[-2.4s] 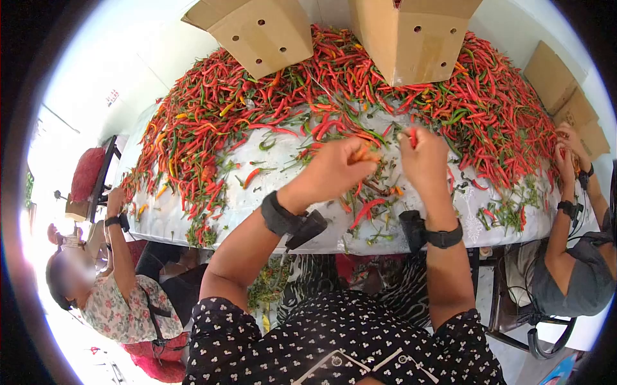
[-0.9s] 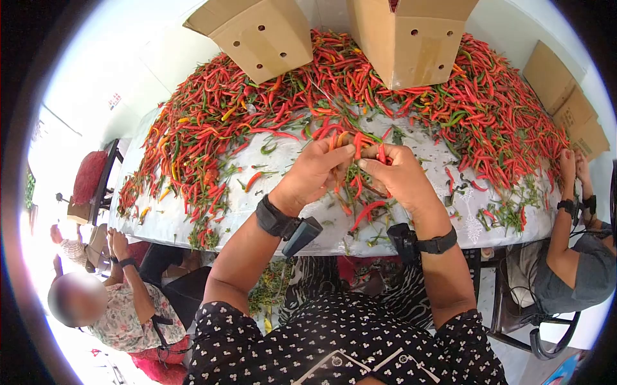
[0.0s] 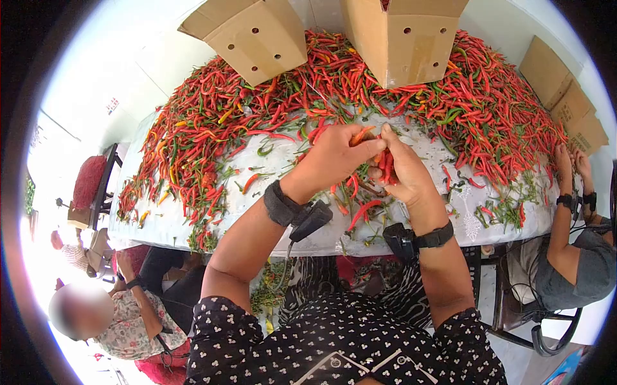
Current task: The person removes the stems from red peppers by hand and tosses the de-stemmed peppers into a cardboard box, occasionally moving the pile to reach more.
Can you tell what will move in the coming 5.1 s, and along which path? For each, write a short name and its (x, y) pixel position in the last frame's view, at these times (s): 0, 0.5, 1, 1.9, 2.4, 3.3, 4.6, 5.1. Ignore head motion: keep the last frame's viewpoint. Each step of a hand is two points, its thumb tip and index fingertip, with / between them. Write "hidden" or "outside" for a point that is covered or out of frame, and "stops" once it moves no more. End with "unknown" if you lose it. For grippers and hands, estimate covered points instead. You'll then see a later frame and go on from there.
handful of red peppers: (387, 164) (410, 154) (404, 160) (384, 146) (392, 165) (416, 146) (399, 155) (390, 160)
handful of orange peppers: (361, 137) (316, 127) (318, 134) (338, 148) (331, 160) hidden hidden hidden
left hand: (381, 144)/(375, 151) (325, 135)/(318, 137) (331, 144)/(324, 148) (356, 157)/(359, 158) (350, 171)/(348, 174) (302, 42)/(299, 30) (344, 178)/(350, 168) (354, 150)/(353, 153)
right hand: (386, 126)/(375, 143) (410, 123)/(399, 128) (396, 129)/(393, 134) (365, 148)/(367, 151) (380, 137)/(378, 142) (414, 125)/(412, 131) (398, 126)/(394, 135) (375, 141)/(373, 136)

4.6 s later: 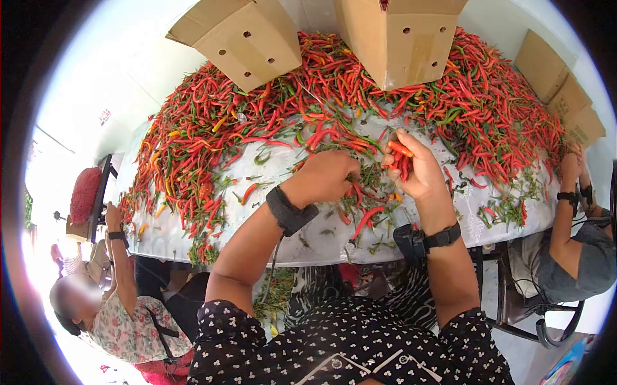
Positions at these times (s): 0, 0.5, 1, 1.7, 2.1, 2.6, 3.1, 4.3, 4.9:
handful of red peppers: (402, 161) (393, 166) (388, 173) outside hidden hidden hidden hidden hidden
left hand: (346, 185)/(351, 175) (356, 157)/(355, 160) (356, 160)/(355, 160) (335, 142)/(335, 145) (330, 139)/(330, 143) (333, 142)/(332, 145) (335, 143)/(334, 143) (344, 149)/(348, 148) (353, 171)/(351, 164)
right hand: (401, 131)/(396, 140) (377, 147)/(375, 142) (375, 148)/(373, 147) unknown

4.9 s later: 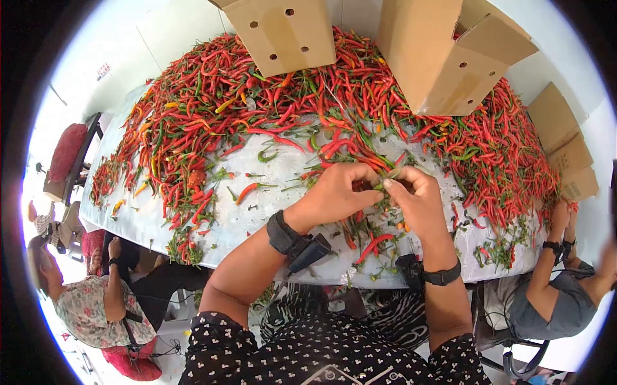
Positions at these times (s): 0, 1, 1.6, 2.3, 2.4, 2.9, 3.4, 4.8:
long red pepper: (372, 245) (359, 244) (407, 180) (409, 178) (414, 176) hidden hidden hidden
small red pepper: hidden hidden (382, 239) (382, 239) (382, 239) (384, 238) (403, 190) hidden
handful of red peppers: hidden hidden hidden hidden hidden (390, 225) (420, 183) (382, 200)
left hand: (377, 197)/(374, 188) (355, 156)/(359, 158) (386, 197)/(381, 198) (382, 197)/(382, 198) (384, 196)/(384, 197) (382, 185)/(379, 182) (386, 199)/(384, 191) (366, 159)/(360, 168)
right hand: (385, 183)/(386, 182) (375, 245)/(371, 237) (403, 180)/(410, 176) (417, 173)/(421, 173) (425, 168)/(424, 169) (390, 239)/(392, 226) (403, 188)/(406, 190) (370, 207)/(378, 207)

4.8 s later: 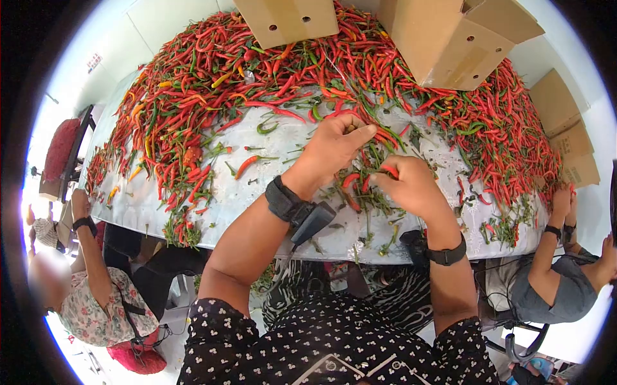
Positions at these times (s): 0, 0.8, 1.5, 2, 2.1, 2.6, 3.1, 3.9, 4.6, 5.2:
curved red pepper: (348, 180) (362, 162) (376, 143) (384, 151) (385, 150) (405, 158) hidden hidden hidden hidden
handful of red peppers: (389, 170) (413, 164) (413, 159) (411, 159) (412, 160) (424, 150) (414, 161) (391, 172) (376, 161) (419, 132)
handful of orange and red peppers: hidden hidden hidden hidden hidden hidden hidden (326, 107) (335, 139) (334, 138)
left hand: (374, 127)/(367, 136) (367, 170)/(353, 164) (377, 148)/(379, 154) (383, 142)/(386, 145) (384, 140)/(382, 146) (390, 169)/(388, 166) (390, 161)/(387, 160) (329, 93)/(332, 104) (329, 101)/(340, 105) (339, 109)/(341, 101)
right hand: (378, 178)/(386, 178) (407, 143)/(402, 151) (403, 140)/(399, 150) (394, 148)/(385, 142) (395, 146)/(387, 140) (409, 139)/(410, 136) (404, 141)/(400, 148) (367, 181)/(371, 186) (346, 163)/(345, 162) (401, 134)/(403, 130)

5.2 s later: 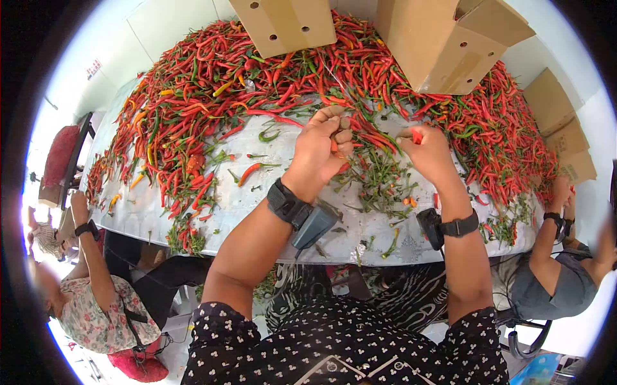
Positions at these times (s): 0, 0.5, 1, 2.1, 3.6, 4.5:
handful of red peppers: (416, 137) (385, 146) (413, 158) (383, 156) (405, 169) (421, 145)
handful of orange and red peppers: (335, 144) (333, 148) (374, 137) (350, 143) (331, 125) (356, 157)
left hand: (339, 117)/(341, 109) (342, 115)/(343, 115) (375, 140)/(375, 138) (352, 121)/(364, 123) (324, 101)/(333, 112) (371, 138)/(369, 146)
right hand: (398, 140)/(401, 136) (382, 155)/(388, 144) (388, 162)/(392, 160) (372, 167)/(384, 161) (385, 172)/(394, 175) (399, 137)/(395, 142)

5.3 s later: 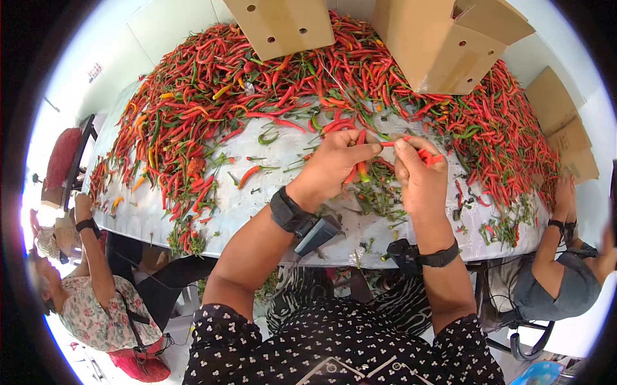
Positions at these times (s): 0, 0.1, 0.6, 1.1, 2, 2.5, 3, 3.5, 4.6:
handful of red peppers: (427, 157) (427, 158) (426, 156) (419, 155) (431, 150) (446, 167) (437, 169) (440, 170) (435, 170)
handful of orange and red peppers: (360, 161) (360, 160) (356, 161) (358, 164) (365, 173) (342, 153) (370, 161) (333, 18) hidden
left hand: (379, 146)/(378, 150) (377, 143)/(377, 147) (375, 148)/(374, 152) (379, 155)/(379, 156) (389, 167)/(385, 168) (356, 123)/(360, 136) (407, 128)/(408, 138) outside (339, 138)/(334, 122)
right hand: (400, 143)/(395, 142) (401, 142)/(396, 141) (406, 155)/(407, 160) (401, 164)/(406, 166) (416, 142)/(408, 147) (450, 152)/(440, 157) (426, 152)/(415, 165) (435, 149)/(423, 163) (427, 155)/(417, 154)

